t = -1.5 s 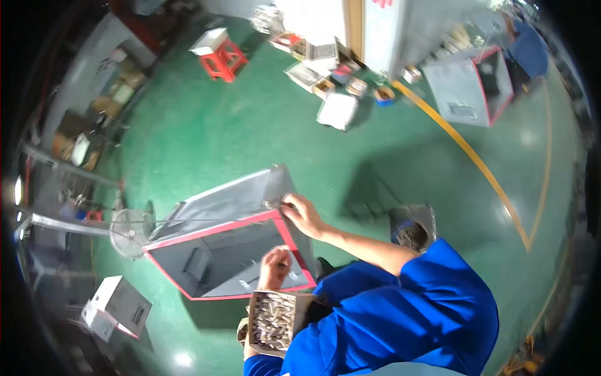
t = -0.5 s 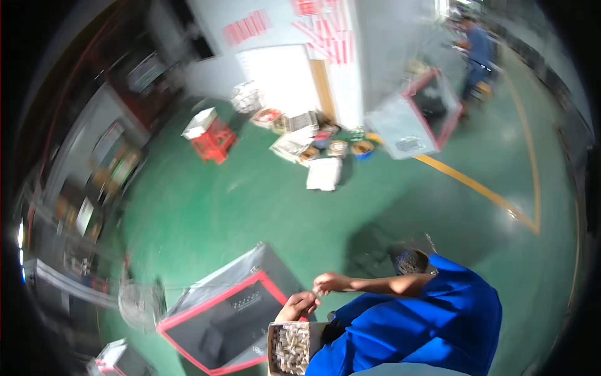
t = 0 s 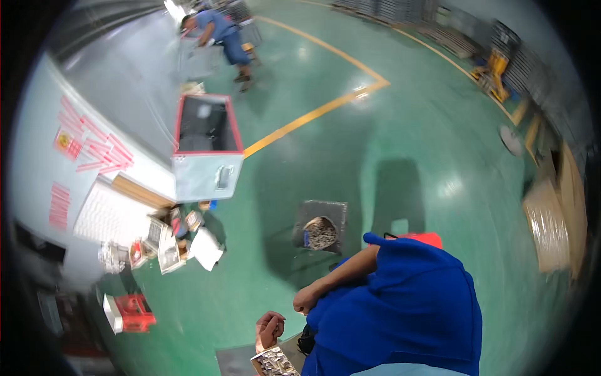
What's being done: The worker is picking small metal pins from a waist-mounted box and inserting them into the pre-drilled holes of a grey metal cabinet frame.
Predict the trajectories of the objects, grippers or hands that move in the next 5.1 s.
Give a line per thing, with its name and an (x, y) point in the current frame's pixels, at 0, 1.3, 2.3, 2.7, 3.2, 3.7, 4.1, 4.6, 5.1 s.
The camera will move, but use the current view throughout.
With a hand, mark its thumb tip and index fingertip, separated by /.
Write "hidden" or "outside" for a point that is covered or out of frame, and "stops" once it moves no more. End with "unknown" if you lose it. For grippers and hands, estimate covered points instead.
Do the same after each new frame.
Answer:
small cardboard box of pins: (280, 362) (275, 337) (291, 344) (291, 343) (280, 345) (276, 351) (268, 342) (265, 304) (292, 312)
red plastic stool: (421, 241) (421, 241) (421, 241) (421, 241) (421, 241) (389, 251) (393, 257) (395, 255) (357, 244)
left hand: (276, 317)/(282, 319) (287, 279)/(290, 277) (266, 289)/(272, 291) (263, 292)/(273, 292) (284, 305)/(286, 308) (292, 318)/(297, 322) (288, 321)/(294, 327) (284, 287)/(287, 291) (300, 286)/(304, 289)
right hand: (307, 316)/(305, 313) (318, 296)/(317, 290) (268, 295)/(262, 289) (271, 300)/(264, 294) (291, 275)/(293, 273) (375, 273)/(382, 273) (384, 281)/(386, 280) (385, 274)/(387, 272) (353, 261)/(352, 259)

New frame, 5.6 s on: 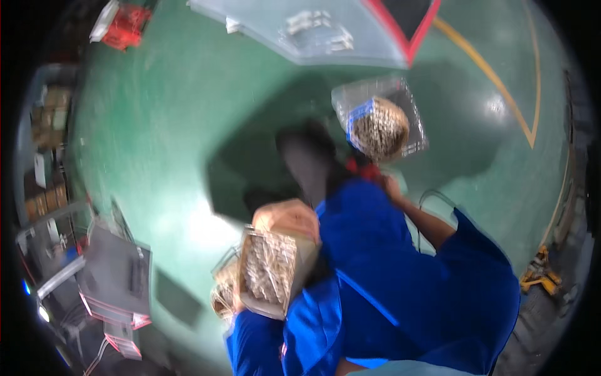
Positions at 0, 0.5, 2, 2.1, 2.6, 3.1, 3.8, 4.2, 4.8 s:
grey metal cabinet with red-taped rim: (319, 26) (319, 26) (319, 26) (319, 26) outside (234, 5) (188, 33) (177, 40) (183, 78)
small cardboard box of pins: (272, 271) (308, 253) (435, 99) (428, 105) (412, 106) stops
red plastic stool: (364, 171) hidden (312, 199) stops
left hand: (313, 234)/(312, 240) (344, 240)/(341, 244) (297, 170)/(298, 192) (298, 169)/(302, 188) (231, 151)/(250, 135) (187, 156)/(187, 136) (125, 194)/(132, 182) (131, 180)/(142, 164) (321, 95)/(363, 54)
right hand: (378, 179)/(377, 177) (315, 238)/(300, 222) (457, 104)/(451, 103) (449, 109)/(442, 112) (431, 106)/(427, 114) (428, 110)/(424, 114) (370, 21)/outside (371, 61)/(362, 30) (459, 84)/(445, 57)

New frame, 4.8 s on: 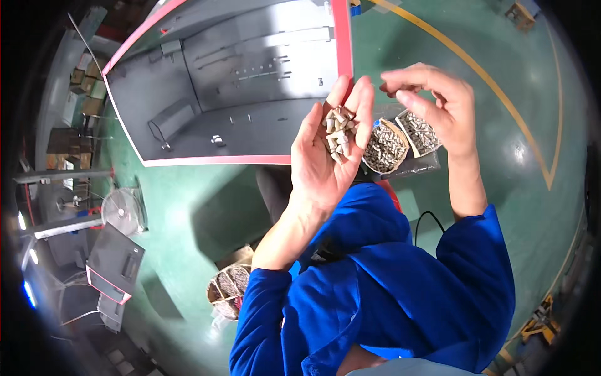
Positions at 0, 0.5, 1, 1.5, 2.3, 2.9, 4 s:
grey metal cabinet with red-taped rim: (230, 83) (232, 92) (222, 89) (230, 57) (228, 57) (191, 117) (182, 128)
handful of small pins: (339, 132) (298, 127) (300, 112) (290, 97) (271, 122) (254, 139) (240, 139)
left hand: (314, 104)/(343, 81) (278, 103)/(301, 72) (277, 90)/(291, 80) (270, 89)/(278, 70) (249, 111)/(257, 87) (235, 126)/(246, 101) (225, 132)/(230, 120)
right hand: (403, 96)/(390, 78) (315, 131)/(306, 121) (301, 105)/(294, 99) (291, 18)/(289, 16) outside outside (246, 130)/(241, 121)

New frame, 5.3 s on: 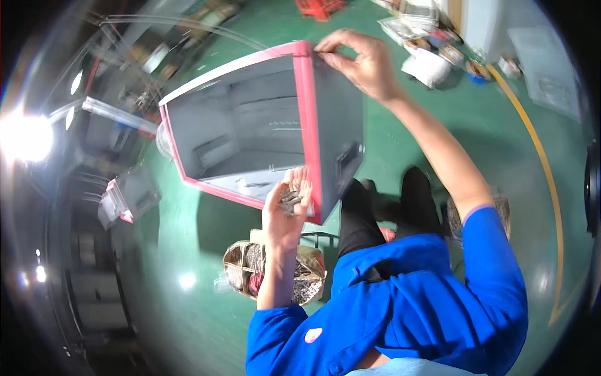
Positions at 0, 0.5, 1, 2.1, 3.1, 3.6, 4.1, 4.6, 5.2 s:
grey metal cabinet with red-taped rim: (263, 130) (256, 139) (244, 143) (227, 147) stops
grey metal cabinet with red-taped rim: (545, 70) (545, 70) (545, 70) (545, 70) (545, 70) (549, 91) (539, 73) (536, 67) (530, 67)
handful of small pins: (290, 199) (272, 208) (231, 230) hidden (406, 226) (404, 214) (397, 213) (386, 204) (373, 202)
left hand: (277, 191)/(288, 176) (263, 194)/(275, 183) (219, 222)/(220, 210) (350, 197)/(362, 191) (392, 204)/(424, 193) (400, 196)/(418, 188) (393, 197)/(405, 189) (378, 187)/(393, 178) (355, 182)/(381, 167)
right hand: (324, 56)/(322, 50) (307, 70)/(322, 70) (304, 102)/(298, 84) (432, 188)/(431, 178) (420, 233)/(423, 227) unknown

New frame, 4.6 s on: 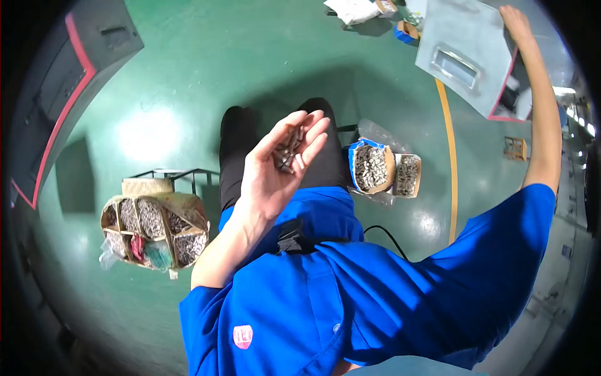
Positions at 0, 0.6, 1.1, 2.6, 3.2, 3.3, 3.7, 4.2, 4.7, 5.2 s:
grey metal cabinet with red-taped rim: (474, 58) (468, 55) (470, 64) (470, 64) (461, 59) (457, 61) (452, 71) (440, 67) (475, 91) (475, 91)
handful of small pins: (289, 149) (274, 145) hidden (295, 187) (284, 185) (284, 185) (285, 187) (278, 186) hidden hidden
left hand: (278, 124)/(302, 114) (248, 113)/(292, 94) (273, 117)/(329, 108) (284, 162)/(306, 156) (271, 163)/(293, 157) (271, 163)/(292, 157) (273, 164)/(291, 159) (266, 166)/(281, 158) (285, 166)/(296, 168) (333, 182)/(333, 200)
right hand: (504, 12)/(504, 11) (508, 13)/(511, 12) (341, 175)/(311, 159) (385, 70)/(387, 56) outside outside outside outside (446, 75)/(459, 74) (347, 202)/(346, 189)

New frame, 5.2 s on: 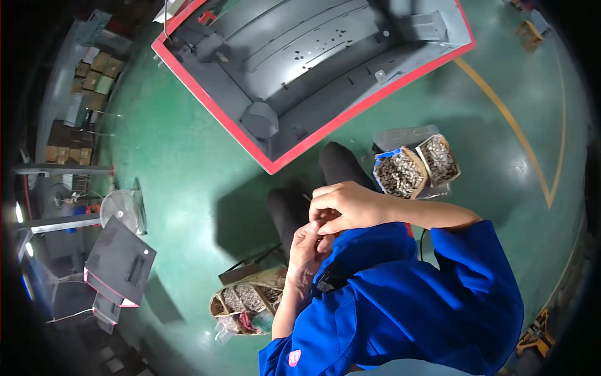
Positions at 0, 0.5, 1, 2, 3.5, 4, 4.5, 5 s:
grey metal cabinet with red-taped rim: (310, 66) (310, 66) (310, 66) (253, 118) (287, 112) (274, 123) (232, 132) (217, 134)
left hand: (312, 219)/(327, 231) (314, 213)/(333, 219) (292, 209)/(306, 206) (253, 208)/(264, 193) (343, 205)/(349, 205) (305, 212)/(309, 213) (264, 226)/(270, 220) (254, 227)/(255, 224)
right hand: (324, 231)/(321, 221) (333, 227)/(334, 219) (334, 198)/(340, 188) (422, 74)/(419, 68) (374, 170)/(370, 165) (313, 237)/(306, 235) (286, 244)/(284, 238) (410, 171)/(410, 171)

